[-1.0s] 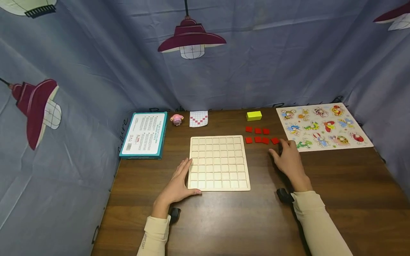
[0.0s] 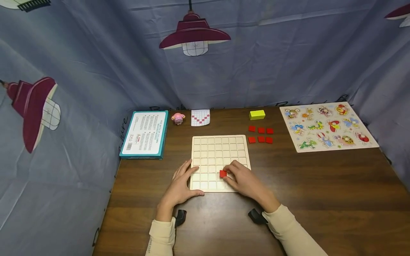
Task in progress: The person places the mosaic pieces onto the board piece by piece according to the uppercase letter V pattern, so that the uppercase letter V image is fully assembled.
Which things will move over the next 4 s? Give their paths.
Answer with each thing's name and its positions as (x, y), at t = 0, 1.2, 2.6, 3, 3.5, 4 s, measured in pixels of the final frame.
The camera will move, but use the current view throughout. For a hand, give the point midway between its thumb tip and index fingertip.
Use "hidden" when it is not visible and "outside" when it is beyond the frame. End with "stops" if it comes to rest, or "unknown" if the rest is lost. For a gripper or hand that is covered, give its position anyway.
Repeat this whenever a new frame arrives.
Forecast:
red square mosaic tile: (269, 141) (269, 141) (224, 165) (212, 168) stops
right hand: (229, 175) (271, 145) (230, 166) (217, 169) (216, 169) (254, 147)

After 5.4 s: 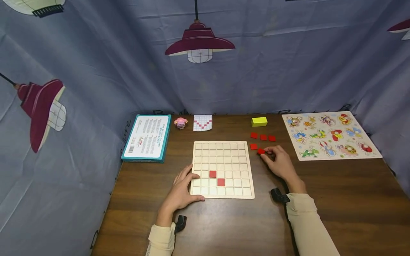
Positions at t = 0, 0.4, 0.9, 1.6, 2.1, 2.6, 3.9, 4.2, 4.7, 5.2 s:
red square mosaic tile: (261, 151) (245, 160) (220, 163) (206, 166) stops
red square mosaic tile: (254, 146) (254, 146) (254, 146) (254, 146) (254, 146) (254, 146) (254, 148) (245, 150) (213, 154) (201, 158)
right hand: (267, 154) (251, 162) (226, 165) (212, 166) (210, 166) (255, 151) (261, 150) (251, 152) (220, 155) (206, 159)

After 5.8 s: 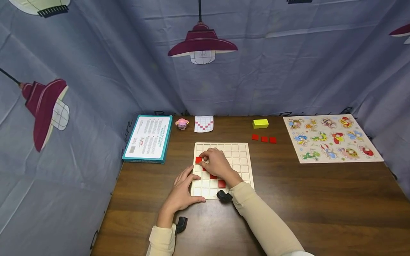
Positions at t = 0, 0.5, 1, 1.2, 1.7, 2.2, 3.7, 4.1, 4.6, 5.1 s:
red square mosaic tile: (273, 140) (273, 140) (273, 140) (273, 140) (272, 143) (270, 147) (230, 175) stops
right hand: (204, 161) (205, 161) (263, 147) (275, 145) (277, 144) (278, 149) (236, 178) (236, 178) (236, 177) (250, 167)

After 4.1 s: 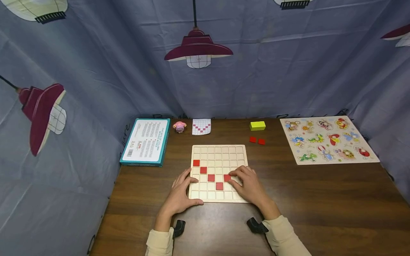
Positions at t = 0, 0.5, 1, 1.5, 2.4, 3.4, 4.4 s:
red square mosaic tile: (262, 142) (262, 142) (262, 142) (262, 142) (262, 143) (234, 169) (234, 171)
right hand: (233, 180) (233, 179) (247, 169) (268, 149) (269, 144) (240, 171) (241, 171)

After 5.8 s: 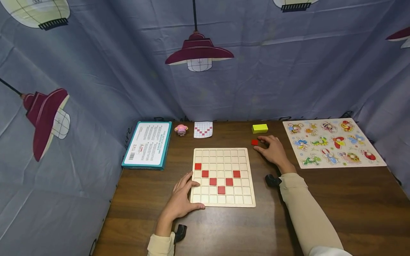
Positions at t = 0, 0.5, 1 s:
red square mosaic tile: (254, 142) (255, 143) (250, 153)
right hand: (261, 143) (262, 143) (257, 153)

